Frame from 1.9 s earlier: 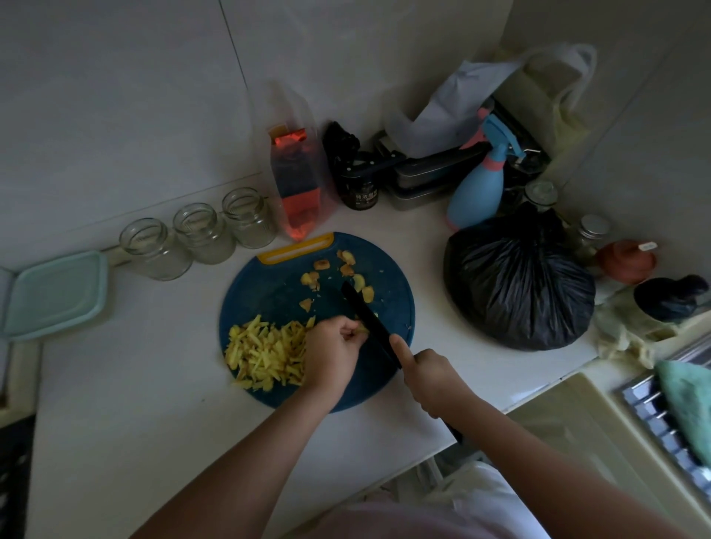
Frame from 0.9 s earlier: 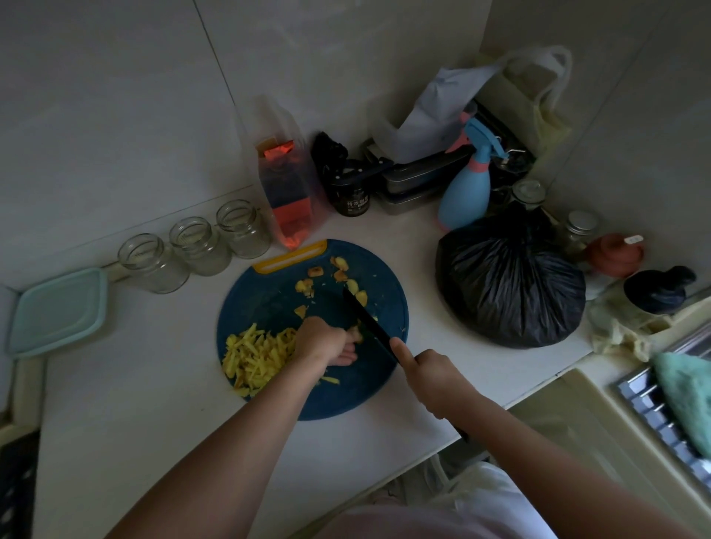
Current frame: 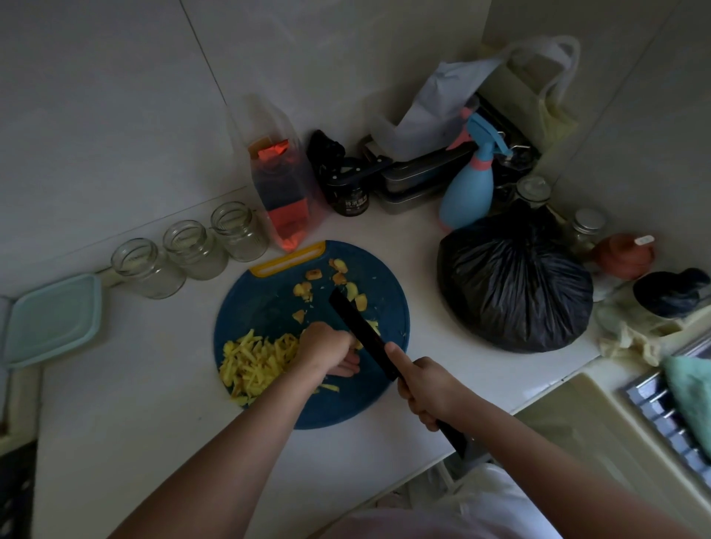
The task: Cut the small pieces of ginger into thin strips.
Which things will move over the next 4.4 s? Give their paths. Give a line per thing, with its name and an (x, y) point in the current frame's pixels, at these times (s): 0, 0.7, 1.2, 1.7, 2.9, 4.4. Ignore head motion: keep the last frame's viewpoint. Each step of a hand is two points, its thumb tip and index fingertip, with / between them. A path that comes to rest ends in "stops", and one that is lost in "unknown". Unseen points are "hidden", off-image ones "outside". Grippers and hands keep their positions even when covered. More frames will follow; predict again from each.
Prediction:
black kitchen knife: (375, 345) (369, 341) (362, 336) (355, 333) (375, 350) (362, 340)
right hand: (384, 340)/(406, 392) (375, 338)/(400, 389) (366, 335)/(386, 386) (366, 333)/(377, 370) (388, 350)/(409, 401) (367, 339)/(391, 389)

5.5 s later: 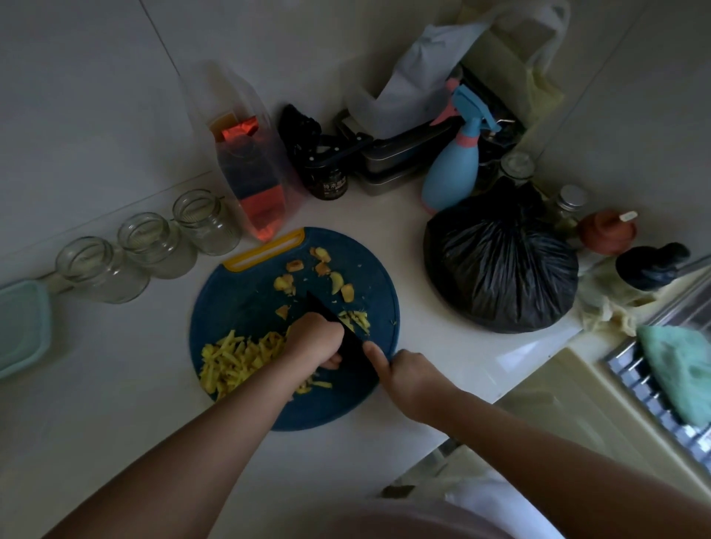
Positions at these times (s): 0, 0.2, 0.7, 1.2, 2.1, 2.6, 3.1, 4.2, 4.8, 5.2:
black kitchen knife: (351, 341) (353, 339) (357, 315) (345, 305) (356, 338) (351, 349) (334, 327) (403, 290) (383, 301) (369, 333)
small heap of ginger strips: (357, 321) (357, 321) (357, 328) (368, 315) (361, 317) (361, 317) (361, 317) (371, 319) (312, 363) hidden
left hand: (328, 336)/(334, 341) (335, 340)/(338, 343) (328, 358)/(330, 370) (337, 326)/(340, 345) (338, 340)/(343, 354) (327, 340)/(339, 351) (323, 338)/(337, 347) (381, 326)/(383, 291) (323, 361)/(324, 338) (349, 371)/(358, 305)
right hand: (364, 343)/(378, 381) (365, 344)/(383, 385) (367, 314)/(384, 361) (353, 304)/(371, 340) (369, 338)/(394, 383) (358, 351)/(389, 393) (348, 326)/(348, 358) (410, 288)/(432, 331) (392, 303)/(424, 345) (368, 340)/(385, 331)

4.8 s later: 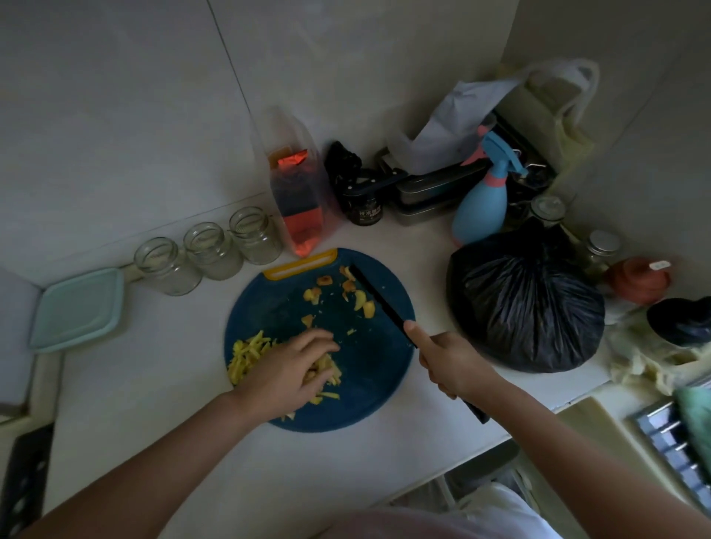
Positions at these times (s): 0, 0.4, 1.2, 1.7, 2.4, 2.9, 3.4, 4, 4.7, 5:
black kitchen knife: (396, 318) (380, 347) (400, 294) (397, 291) (396, 288) (397, 293) (395, 290) stops
bunch of ginger slices: (364, 304) (364, 304) (364, 304) (364, 304) (360, 301) (362, 303) (365, 302) (367, 331) stops
left hand: (334, 367)/(339, 348) (357, 382)/(372, 319) (357, 349)/(367, 316) (313, 323)/(316, 317) (366, 301)/(363, 296) (367, 303)/(360, 296) (371, 303)/(366, 292) (367, 296)/(352, 288) (347, 279)/(345, 271) (346, 277)/(341, 274)
right hand: (403, 320)/(430, 365) (377, 352)/(395, 348) (413, 317)/(438, 336) (402, 312)/(422, 330) (398, 315)/(411, 332) stops

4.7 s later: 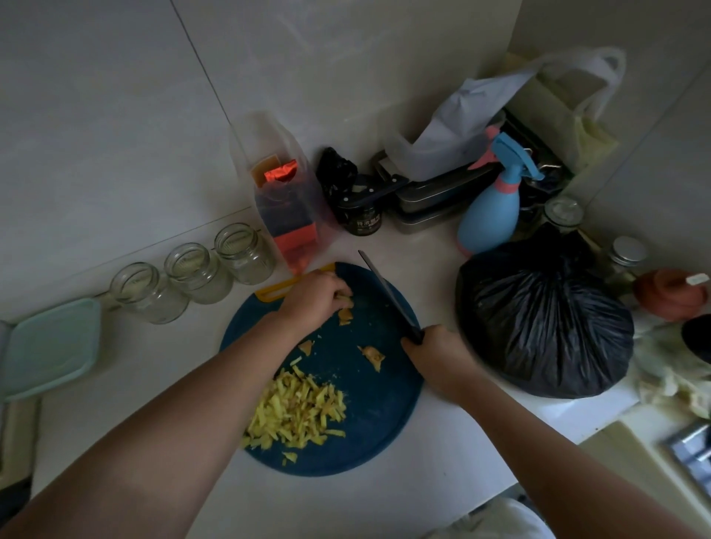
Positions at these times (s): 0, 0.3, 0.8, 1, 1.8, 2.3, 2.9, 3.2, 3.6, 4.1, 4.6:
black kitchen knife: (399, 309) (399, 309) (400, 313) (401, 312) (398, 311) (400, 313) (400, 344) (390, 374) (393, 397) (402, 409) (399, 410)
bunch of ginger slices: (372, 357) (372, 357) (372, 357) (372, 357) (376, 356) (359, 354) (356, 360) (373, 369) (377, 388) stops
left hand: (348, 300)/(346, 290) (347, 299)/(341, 296) (357, 358)/(351, 361) (363, 347)/(350, 330) (381, 359)/(386, 344) (359, 352)/(364, 342) (353, 362)/(342, 353) (369, 373)/(366, 371) (377, 384)/(365, 381) (370, 388)/(368, 400) (370, 387)/(368, 399)
right hand: (405, 336)/(415, 354) (406, 336)/(415, 353) (401, 342)/(416, 358) (402, 344)/(415, 358) (404, 344)/(417, 355) (405, 344)/(417, 352) (405, 352)/(429, 400) (399, 379)/(423, 431) (400, 405)/(426, 458) (415, 414)/(442, 464) (412, 415)/(444, 469)

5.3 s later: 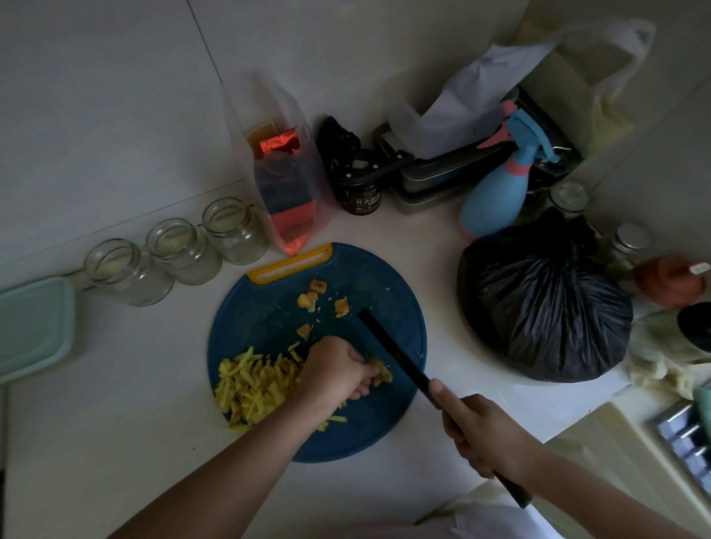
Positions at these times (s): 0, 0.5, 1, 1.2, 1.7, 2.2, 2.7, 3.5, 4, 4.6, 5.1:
black kitchen knife: (413, 371) (440, 366) (431, 380) (425, 392) (421, 385) (412, 368) (413, 386) (416, 383) (404, 379) (408, 376) (409, 386)
left hand: (377, 367)/(371, 373) (392, 356)/(368, 376) (389, 359)/(375, 348) (384, 385)/(376, 378) (384, 379)/(376, 382) (386, 368)/(377, 373) (384, 371)/(374, 378) (383, 371)/(369, 381) (381, 371)/(372, 379) (376, 378)/(372, 380) (376, 381)/(372, 384)
right hand: (425, 383)/(466, 428) (451, 374)/(478, 426) (445, 389)/(473, 438) (438, 401)/(480, 446) (433, 387)/(465, 434) (425, 369)/(455, 421) (427, 388)/(469, 432) (425, 379)/(461, 425) (419, 380)/(459, 428) (416, 368)/(453, 419) (416, 380)/(454, 431)

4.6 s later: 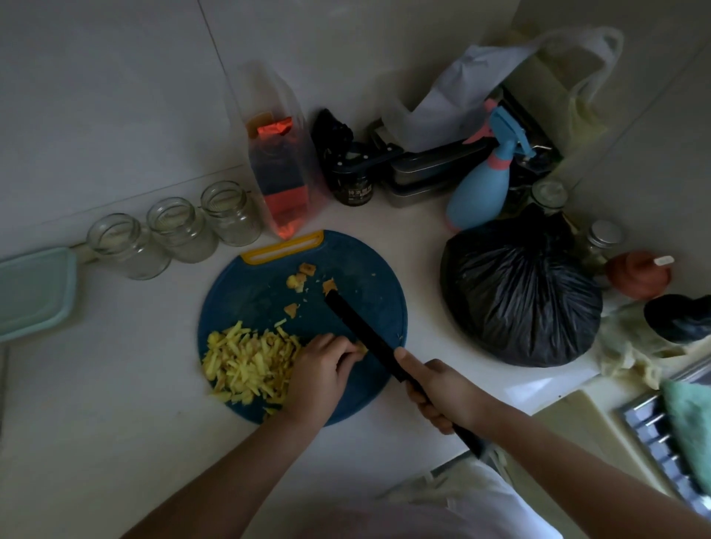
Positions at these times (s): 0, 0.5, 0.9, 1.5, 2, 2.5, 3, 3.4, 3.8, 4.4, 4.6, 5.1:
black kitchen knife: (383, 351) (384, 361) (361, 354) (376, 360) (364, 354) (379, 354) (374, 359) (370, 364) (365, 359) (378, 359) (386, 360) (385, 368)
left hand: (356, 358)/(352, 358) (356, 361)/(352, 362) (350, 364)/(347, 364) (355, 367)/(351, 364) (355, 366)/(349, 364) (356, 365)/(352, 364) (358, 359)/(341, 367) (361, 368)/(343, 371) (353, 367)/(343, 370) (356, 358)/(339, 364) (353, 347)/(342, 358) (362, 357)/(353, 353)
right hand: (392, 345)/(424, 393) (391, 356)/(424, 405) (371, 352)/(403, 397) (386, 355)/(421, 402) (376, 349)/(408, 395) (387, 349)/(421, 397) (385, 356)/(420, 400) (383, 366)/(428, 401) (380, 359)/(421, 397) (390, 358)/(422, 405) (396, 362)/(425, 410) (393, 366)/(418, 417)

